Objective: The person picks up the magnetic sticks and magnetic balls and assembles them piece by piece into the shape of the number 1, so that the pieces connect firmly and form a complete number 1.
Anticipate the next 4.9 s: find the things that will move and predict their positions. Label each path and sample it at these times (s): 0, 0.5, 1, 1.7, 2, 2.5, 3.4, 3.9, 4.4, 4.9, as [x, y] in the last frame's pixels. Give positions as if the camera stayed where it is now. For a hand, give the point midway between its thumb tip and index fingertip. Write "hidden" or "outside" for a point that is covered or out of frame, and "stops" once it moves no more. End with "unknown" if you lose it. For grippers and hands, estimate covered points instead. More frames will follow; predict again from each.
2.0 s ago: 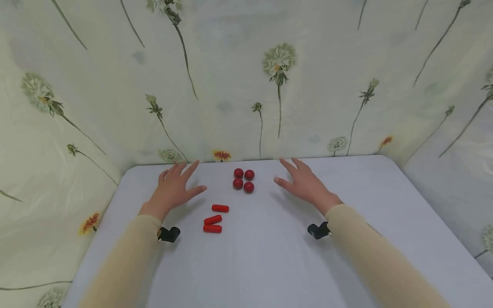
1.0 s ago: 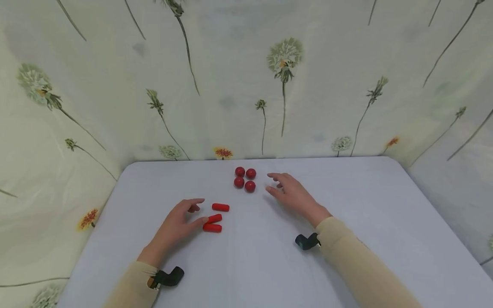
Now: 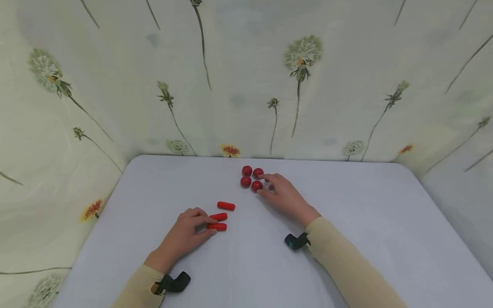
red magnetic ball: [257, 186] [258, 187] [272, 194] [283, 201] stops
red magnetic stick: [218, 227] [218, 227] [218, 227] [217, 226] [216, 226] [229, 222] [261, 213] [267, 210] [272, 210] [274, 209]
left hand: [226, 226] [226, 224] [227, 224] [227, 224] [226, 225] [239, 222] [271, 212] [277, 210] [281, 210] [284, 209]
right hand: [267, 184] [264, 188] [279, 193] [290, 199] stops

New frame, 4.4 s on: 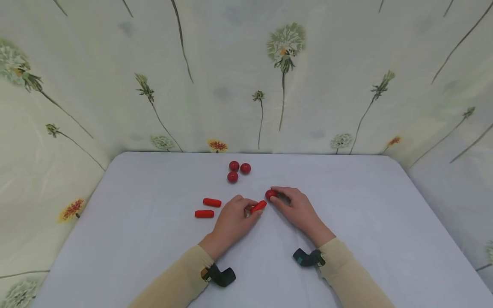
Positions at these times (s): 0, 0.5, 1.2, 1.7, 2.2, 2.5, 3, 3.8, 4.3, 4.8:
left hand: [268, 206] [271, 205] [272, 204] [272, 205] [273, 205] [273, 205] [273, 205] [271, 203] [256, 185] [242, 173]

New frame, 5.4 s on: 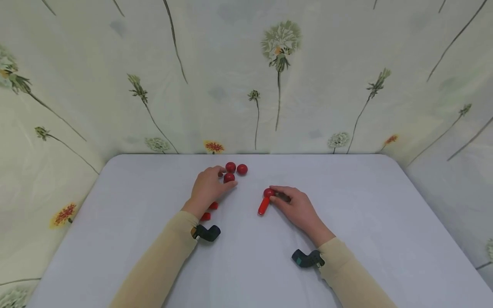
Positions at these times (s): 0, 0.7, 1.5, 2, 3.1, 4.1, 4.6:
red magnetic ball: [229, 178] [227, 177] [222, 179] [222, 181] [226, 186] [236, 199] [244, 210]
left hand: [241, 177] [239, 177] [234, 177] [234, 180] [238, 185] [248, 198] [255, 210]

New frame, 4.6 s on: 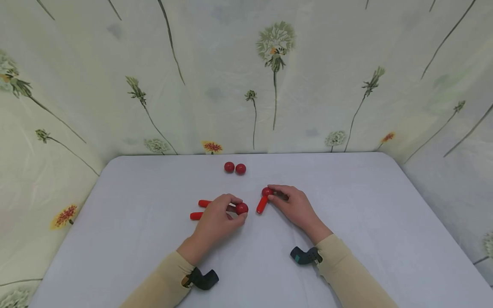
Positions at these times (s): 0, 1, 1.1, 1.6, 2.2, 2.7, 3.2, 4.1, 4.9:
red magnetic ball: [242, 209] [249, 220] [250, 221] [250, 222] [254, 218] stops
left hand: [254, 208] [261, 219] [261, 219] [261, 220] [264, 218] stops

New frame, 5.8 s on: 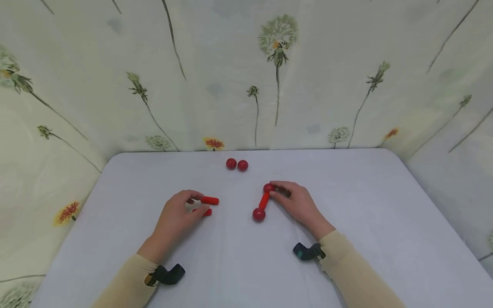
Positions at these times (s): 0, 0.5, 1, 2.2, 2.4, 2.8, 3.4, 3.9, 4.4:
red magnetic ball: [268, 189] [268, 188] [269, 186] [269, 179] stops
red magnetic stick: [263, 201] [263, 200] [264, 198] [264, 189] stops
red magnetic ball: [259, 215] [258, 213] [258, 212] [257, 202] stops
red magnetic stick: [206, 212] [202, 211] [202, 212] [200, 211] [200, 211] [205, 214] [221, 215] [233, 215] [245, 213]
left hand: [216, 201] [213, 208] [213, 210] [212, 210] [213, 210] [218, 212] [234, 214] [245, 214] [256, 212]
right hand: [279, 188] [280, 187] [280, 185] [280, 177] stops

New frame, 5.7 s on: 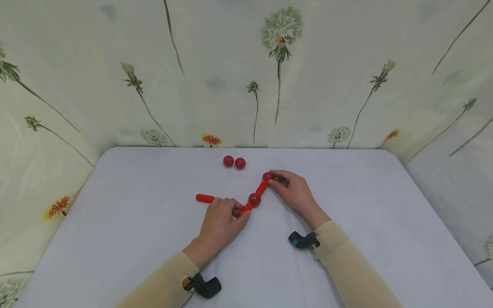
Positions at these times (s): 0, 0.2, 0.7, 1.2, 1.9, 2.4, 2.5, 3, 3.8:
left hand: [256, 210] [255, 210] [255, 209] [255, 209] [255, 209] [255, 209] [255, 209] [255, 208] [235, 189]
right hand: [278, 176] [278, 176] [280, 181] [267, 196] [264, 198] stops

